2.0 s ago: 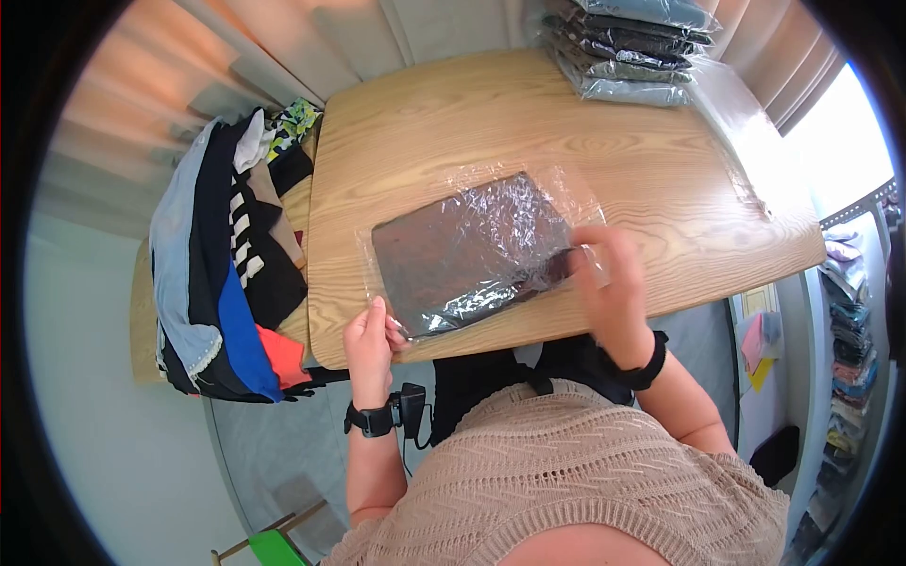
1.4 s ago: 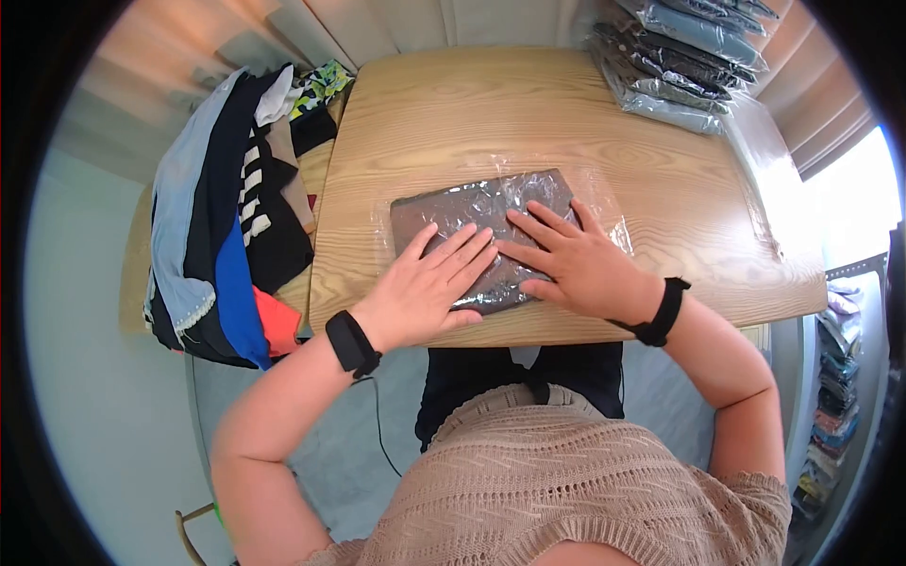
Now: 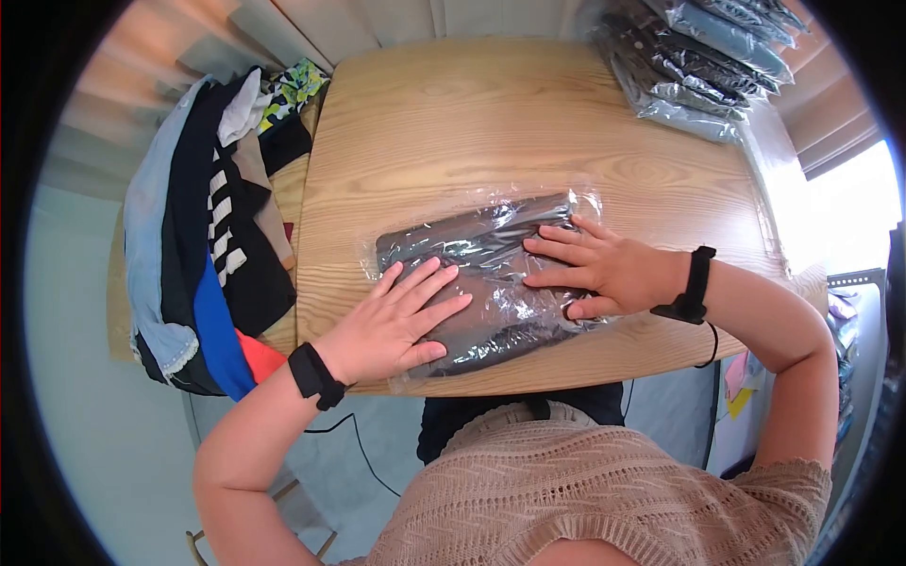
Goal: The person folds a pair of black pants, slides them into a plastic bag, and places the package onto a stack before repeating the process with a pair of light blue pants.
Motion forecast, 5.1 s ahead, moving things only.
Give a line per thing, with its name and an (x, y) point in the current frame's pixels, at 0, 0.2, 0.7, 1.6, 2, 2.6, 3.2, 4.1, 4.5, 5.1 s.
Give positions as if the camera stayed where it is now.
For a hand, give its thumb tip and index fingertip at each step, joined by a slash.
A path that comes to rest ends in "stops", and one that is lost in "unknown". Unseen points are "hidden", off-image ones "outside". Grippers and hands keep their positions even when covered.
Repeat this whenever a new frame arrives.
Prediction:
black pants in a clear plastic bag: (484, 282) (488, 282) (488, 283) (508, 292) (452, 239) (502, 262) (513, 272) (528, 279) (585, 264) hidden
left hand: (448, 354)/(460, 299) (448, 352)/(462, 301) (447, 360)/(465, 304) (401, 376)/(396, 333) (287, 289)/(307, 253) (374, 302)/(387, 289) (432, 333)/(421, 295) (440, 346)/(438, 323) (362, 346)/(392, 344) (392, 361)/(405, 353)
right hand: (570, 317)/(531, 282) (569, 316)/(531, 280) (567, 319)/(533, 282) (630, 349)/(625, 265) (573, 290)/(563, 248) (637, 278)/(612, 273) (638, 323)/(624, 319) (590, 315)/(550, 304) (660, 262)/(639, 254) unknown

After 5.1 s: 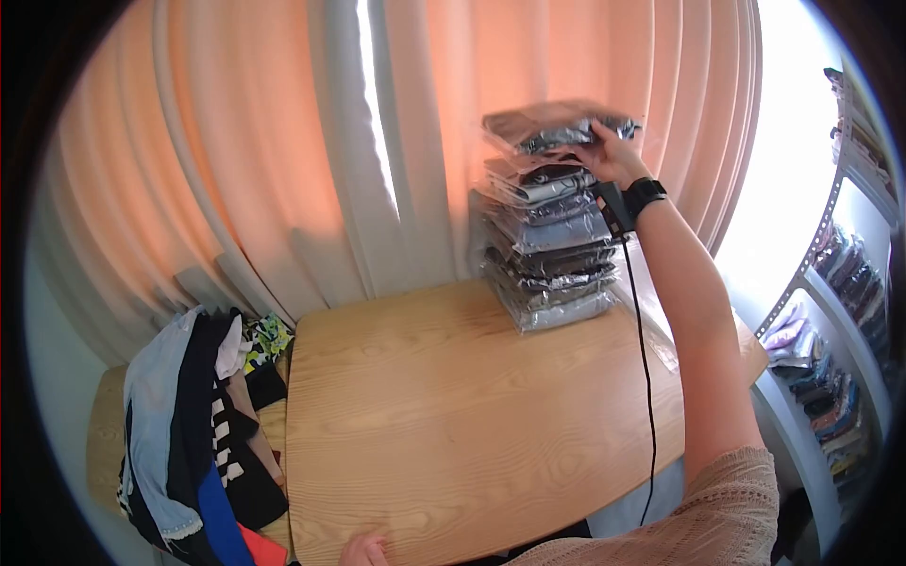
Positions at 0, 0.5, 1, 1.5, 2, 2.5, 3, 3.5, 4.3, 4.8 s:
black pants in a clear plastic bag: (556, 126) (554, 148) stops
light blue pants: (153, 417) (153, 417) (153, 417) (153, 417) (155, 397) (154, 399) (179, 381) (416, 489) (429, 528) (405, 532)
left hand: (370, 542)/(380, 539) (367, 541)/(379, 532) (370, 543)/(379, 545) (242, 514)/(248, 508) (163, 454)/(154, 446) (163, 464)/(155, 461) (214, 370)/(227, 371) (357, 404)/(356, 402) (416, 513)/(396, 490) (372, 541)/(350, 512)
right hand: (590, 124)/(578, 127) (581, 142)/(578, 154) (584, 226)/(581, 229) (495, 393)/(492, 396) (493, 394)/(487, 398) unknown

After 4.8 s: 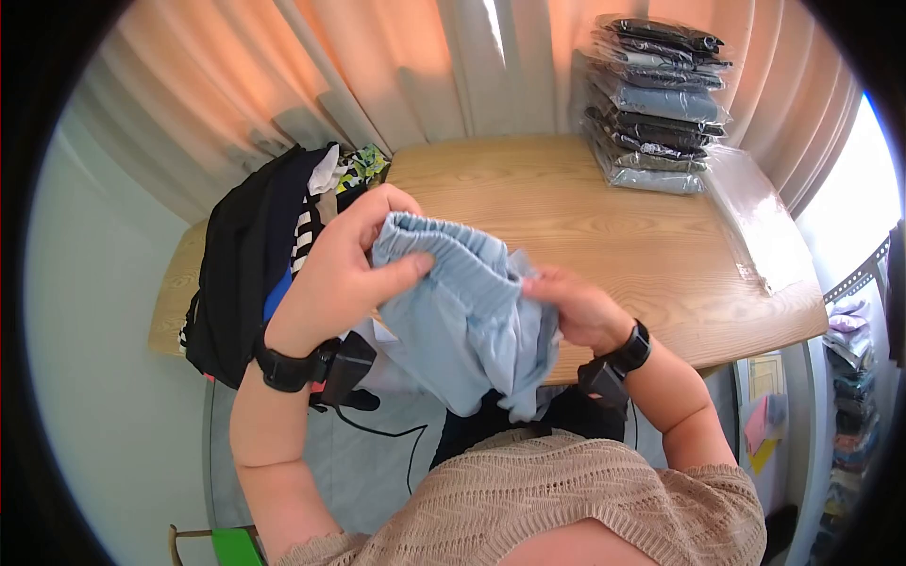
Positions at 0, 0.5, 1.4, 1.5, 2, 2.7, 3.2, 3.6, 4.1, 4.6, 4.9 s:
light blue pants: (460, 318) (514, 290) (522, 317) (526, 321) (543, 304) (714, 187) (749, 143) (698, 111) (626, 93) (549, 149) (574, 299)
left hand: (431, 262)/(420, 228) (458, 199)/(465, 201) (528, 245)/(518, 219) (535, 246)/(523, 218) (536, 241)/(518, 197) unknown
right hand: (526, 277)/(501, 280) (602, 210)/(591, 208) (542, 253)/(548, 242) (539, 256)/(548, 240) (593, 256)/(588, 227) (750, 314)/(766, 264) (700, 313)/(706, 307) (650, 325)/(660, 299) (610, 337)/(627, 292) (718, 305)/(709, 288) (727, 276)/(721, 279)

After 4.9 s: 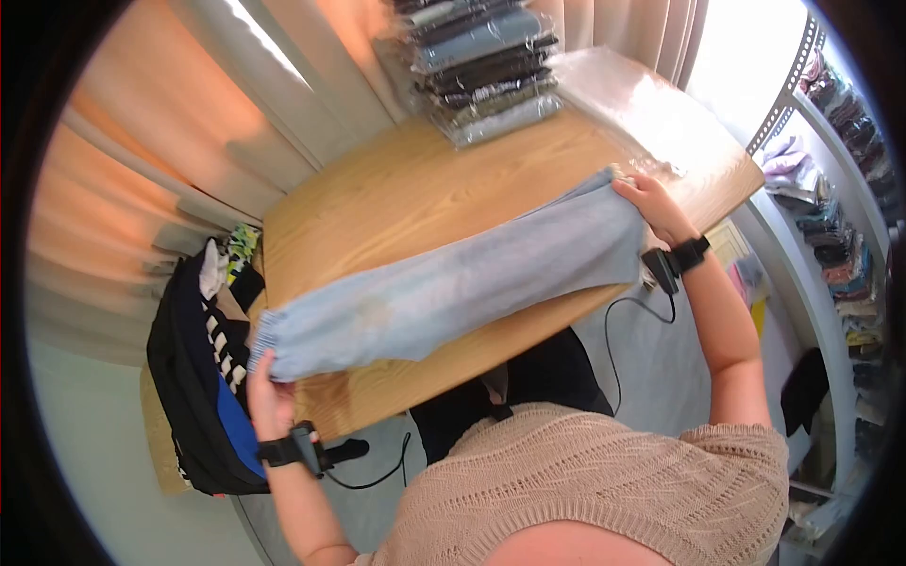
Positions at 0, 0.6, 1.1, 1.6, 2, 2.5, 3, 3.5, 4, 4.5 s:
light blue pants: (453, 287) (464, 304) (449, 296) (447, 293) (446, 296) (447, 300) (447, 302) (435, 314) (429, 316) (401, 322)
left hand: (268, 350)/(272, 342) (302, 337)/(298, 319) (292, 336)/(287, 337) (322, 380)/(311, 353) (424, 394)/(411, 355) (405, 354)/(398, 341) (409, 360)/(400, 351) (312, 379)/(288, 374) (301, 371)/(301, 381) (256, 362)/(261, 360)
right hand: (614, 182)/(611, 187) (582, 209)/(573, 196) (564, 183)/(565, 177) (591, 225)/(599, 211) (595, 231)/(611, 223) (601, 238)/(613, 230) (601, 239)/(614, 231) (598, 252)/(618, 227) (589, 236)/(597, 227) (572, 245)/(566, 248)

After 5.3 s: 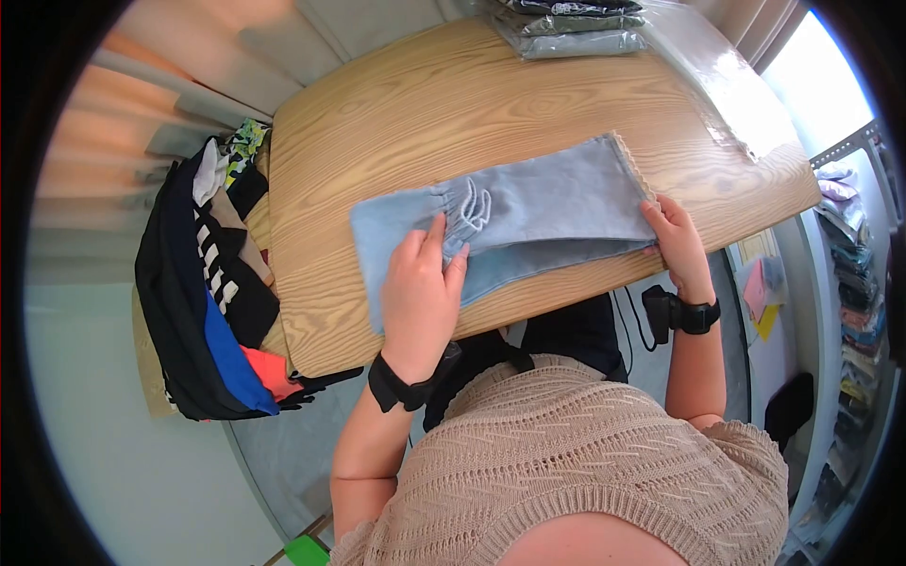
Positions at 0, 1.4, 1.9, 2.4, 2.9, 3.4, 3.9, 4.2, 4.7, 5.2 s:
light blue pants: (495, 229) (512, 229) (475, 227) (416, 245) (429, 245) (490, 206) (562, 181) stops
clear plastic bag: hidden hidden hidden hidden hidden hidden (716, 58) (709, 58) (728, 72) (685, 81)
left hand: (466, 252)/(438, 219) (459, 200)/(451, 181) (488, 321)/(479, 261) (478, 333)/(468, 297) (394, 292)/(350, 272) (424, 286)/(390, 242) (430, 294)/(394, 259) (431, 293)/(400, 261) (435, 296)/(405, 266) (420, 300)/(402, 258)
right hand: (644, 202)/(635, 203) (643, 203)/(638, 197) (616, 186)/(597, 147) (458, 268)/(433, 240) (474, 252)/(467, 212) (543, 203)/(556, 160) (715, 102)/(718, 96) (746, 111)/(741, 113) (786, 106)/(779, 109) (642, 175)/(590, 131)

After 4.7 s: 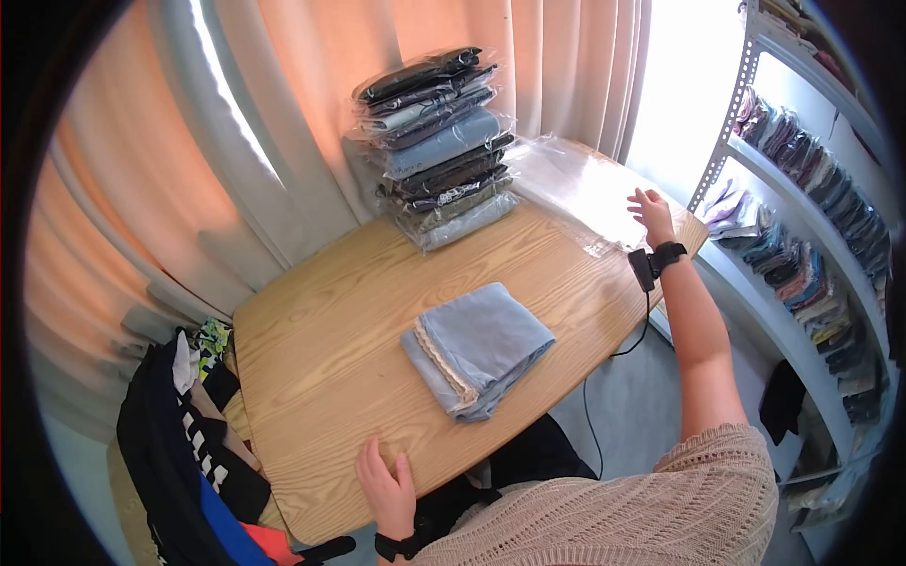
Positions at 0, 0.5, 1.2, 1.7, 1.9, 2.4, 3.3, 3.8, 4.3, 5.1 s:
light blue pants: (478, 348) (478, 348) (478, 348) (472, 350) (470, 350) (480, 340) (529, 342) (438, 446) (451, 462) (387, 404)
clear plastic bag: (583, 191) (509, 270) (330, 409) (341, 406) (336, 407) (343, 409) (348, 399) (337, 393) (341, 400) (322, 403)
left hand: (402, 460)/(373, 442) (391, 463)/(369, 436) (337, 475)/(320, 453) (323, 470)/(305, 448) (324, 472)/(304, 448) (389, 519)/(373, 485) (383, 475)/(366, 447) (361, 482)/(350, 434) (351, 482)/(331, 432) (432, 508)/(435, 488)
right hand: (637, 189)/(633, 195) (499, 343)/(463, 326) (423, 445)/(416, 440) (535, 330)/(534, 349) (505, 338)/(516, 348) (504, 327)/(492, 326) (574, 337)/(543, 327) (454, 428)/(438, 432) (463, 446)/(449, 449) (401, 398)/(388, 401)

